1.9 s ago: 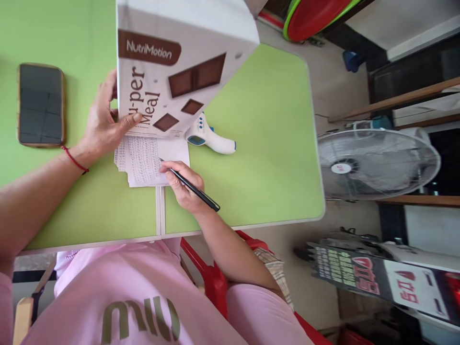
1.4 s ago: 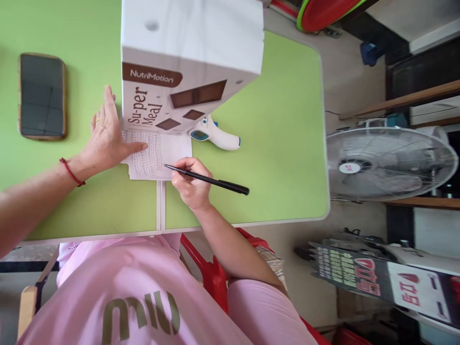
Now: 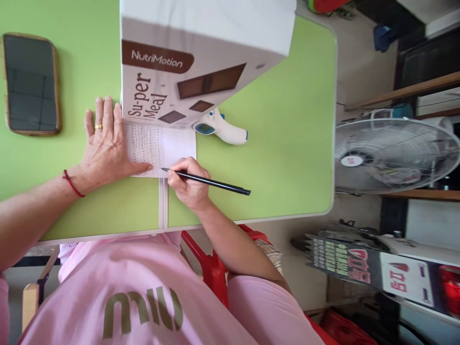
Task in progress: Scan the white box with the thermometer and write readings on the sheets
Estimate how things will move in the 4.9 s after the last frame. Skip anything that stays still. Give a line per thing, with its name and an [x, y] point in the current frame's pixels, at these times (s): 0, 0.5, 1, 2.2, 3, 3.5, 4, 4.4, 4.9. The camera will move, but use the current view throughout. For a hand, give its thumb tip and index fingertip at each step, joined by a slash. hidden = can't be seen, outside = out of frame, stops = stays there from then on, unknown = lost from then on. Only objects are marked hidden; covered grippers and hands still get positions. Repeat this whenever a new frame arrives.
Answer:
white NutriMotion Super Meal box: [195, 58] [195, 58] [195, 58] [195, 58] [195, 58] [184, 22] [175, 40] [175, 36] [175, 35]
white and blue infrared thermometer: [221, 128] [221, 128] [221, 128] [221, 128] [221, 128] [214, 120] hidden [200, 135] [197, 140]
black pen: [206, 181] [206, 182] [206, 182] [211, 180] [173, 162] [153, 162] stops
right hand: [168, 172]/[173, 177] [169, 172]/[173, 178] [169, 172]/[175, 178] [171, 170]/[177, 177] [198, 161]/[188, 160] [205, 133]/[212, 117] [171, 174]/[171, 161] [168, 166]/[166, 162] [169, 163]/[167, 161]

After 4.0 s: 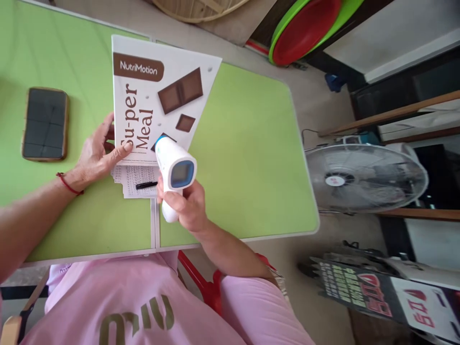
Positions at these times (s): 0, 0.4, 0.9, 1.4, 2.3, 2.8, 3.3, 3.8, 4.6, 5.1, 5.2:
white NutriMotion Super Meal box: [160, 100] [160, 98] [159, 96] [161, 97] [143, 67] [162, 86] [175, 114] stops
white and blue infrared thermometer: [173, 174] [170, 170] [170, 172] [169, 172] [234, 129] [193, 153] [197, 159] stops
black pen: [147, 185] [147, 185] [147, 185] [147, 185] [147, 185] [147, 185] [158, 181] [179, 197] [179, 202] stops
left hand: [135, 148]/[131, 119] [134, 146]/[129, 116] [135, 148]/[130, 116] [137, 151]/[130, 116] [129, 139]/[117, 99] [135, 147]/[122, 99] [145, 174]/[118, 114] [145, 184]/[119, 112] [143, 182]/[120, 112] [145, 180]/[123, 111] [145, 179]/[122, 111]
right hand: [160, 194]/[162, 183] [158, 187]/[158, 183] [159, 186]/[158, 183] [160, 185]/[158, 178] [207, 154]/[213, 138] [190, 160]/[193, 145] [179, 180]/[177, 188] [169, 186]/[172, 186] [160, 194]/[166, 198] stops

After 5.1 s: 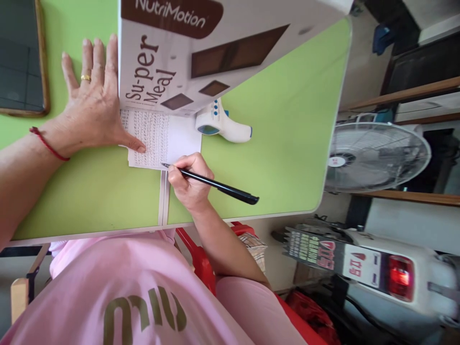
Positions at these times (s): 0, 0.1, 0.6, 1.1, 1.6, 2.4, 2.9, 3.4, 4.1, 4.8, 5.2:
white NutriMotion Super Meal box: [207, 48] [207, 48] [207, 48] [207, 48] [207, 48] [207, 48] [207, 48] [207, 48] outside outside outside
white and blue infrared thermometer: [223, 124] [223, 124] [223, 124] [223, 124] [223, 124] [223, 124] [223, 124] [223, 124] [260, 98] [185, 139] [185, 141]
black pen: [211, 182] [212, 182] [211, 183] [214, 183] [213, 184] [217, 181] [218, 183] [189, 161] [213, 169] stops
left hand: [151, 150]/[121, 42] [151, 149]/[119, 42] [151, 149]/[116, 46] [149, 149]/[123, 40] [149, 148]/[123, 41] [150, 150]/[117, 43] [147, 148]/[122, 42] [149, 108]/[104, 19] [138, 98]/[127, 38] [139, 99]/[133, 53] [141, 101]/[135, 48]
right hand: [171, 167]/[176, 173] [172, 166]/[177, 172] [171, 166]/[177, 173] [173, 166]/[179, 173] [173, 167]/[179, 173] [178, 164]/[183, 171] [178, 165]/[184, 172] [192, 144]/[173, 140] [227, 130]/[243, 104] [172, 160]/[162, 162] [175, 159]/[162, 163]

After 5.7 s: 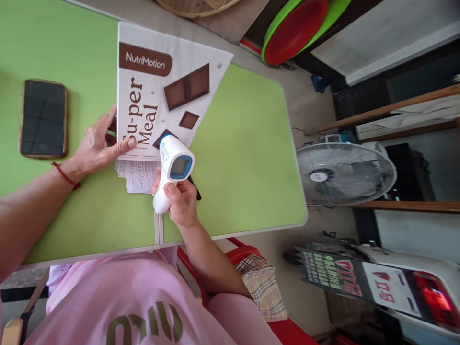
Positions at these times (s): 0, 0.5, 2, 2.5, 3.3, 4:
white NutriMotion Super Meal box: [167, 93] [166, 94] [171, 104] stops
white and blue infrared thermometer: [172, 170] [170, 170] [202, 149] stops
black pen: [195, 191] [195, 191] [190, 174] [201, 184] [198, 203] [196, 205]
left hand: [139, 145]/[135, 117] [140, 146]/[134, 117] [142, 167]/[121, 112] [142, 181]/[114, 110] [147, 187]/[113, 128] [150, 186]/[120, 125]
right hand: [164, 185]/[156, 187] [162, 185]/[155, 187] [188, 172]/[190, 165] [193, 188]/[198, 170] [166, 193]/[169, 199] [165, 194]/[167, 200]

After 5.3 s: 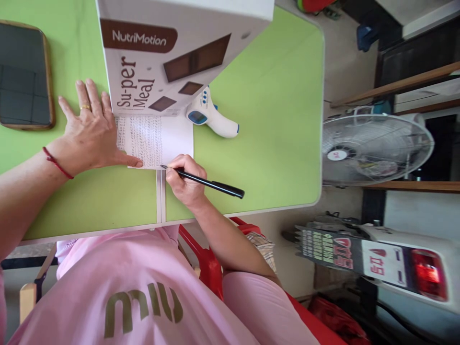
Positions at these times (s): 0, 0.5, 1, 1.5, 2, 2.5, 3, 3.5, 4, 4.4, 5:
white NutriMotion Super Meal box: [175, 52] [175, 52] [175, 52] [175, 52] [175, 52] [175, 52] [165, 21] [158, 10] outside [164, 33] [142, 21]
white and blue infrared thermometer: [211, 116] [211, 116] [211, 116] [211, 116] [211, 116] [211, 116] [211, 116] [211, 116] [211, 116] [211, 116] [221, 115]
black pen: [203, 180] [205, 180] [204, 181] [206, 179] [207, 179] [208, 174] [176, 161] [172, 173] [174, 223] [150, 171] [132, 163]
stack of handwritten paper sheets: [155, 141] [155, 141] [155, 141] [155, 141] [155, 141] [155, 141] [146, 141] [143, 141] [136, 185] [139, 182] [139, 182]
left hand: [151, 161]/[111, 90] [151, 163]/[113, 91] [148, 162]/[111, 95] [151, 165]/[115, 97] [148, 166]/[118, 95] [144, 163]/[114, 92] [140, 111]/[101, 48] unknown
right hand: [168, 169]/[171, 177] [169, 169]/[173, 177] [172, 168]/[174, 176] [172, 166]/[173, 175] [172, 166]/[174, 175] [187, 151]/[181, 144] [152, 158]/[163, 135] [150, 172]/[155, 150] [158, 206]/[154, 190] [182, 164]/[174, 154] [196, 130]/[189, 121]

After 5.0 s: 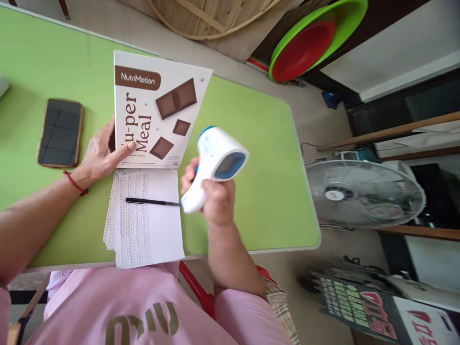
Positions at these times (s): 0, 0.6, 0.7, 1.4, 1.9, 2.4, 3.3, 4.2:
white NutriMotion Super Meal box: [157, 109] [155, 111] [155, 112] [156, 111] [156, 111] [162, 108] [167, 106] [167, 106]
white and blue infrared thermometer: [213, 167] [166, 180] [167, 180] [167, 179] [167, 179] [193, 171] [187, 165] [187, 165]
black pen: [153, 202] [153, 202] [153, 202] [153, 202] [153, 202] [153, 202] [226, 174] [187, 180]
left hand: [137, 146]/[133, 123] [138, 154]/[129, 124] [139, 157]/[129, 124] [140, 157]/[133, 131] [140, 155]/[128, 123] [139, 154]/[131, 124] [139, 179]/[130, 133] [148, 175]/[129, 128]
right hand: [193, 177]/[189, 168] [156, 191]/[155, 185] [154, 191]/[154, 186] [155, 188]/[153, 191] [155, 188]/[155, 190] [187, 183]/[189, 166] [183, 180]/[189, 181] [163, 172]/[165, 176]

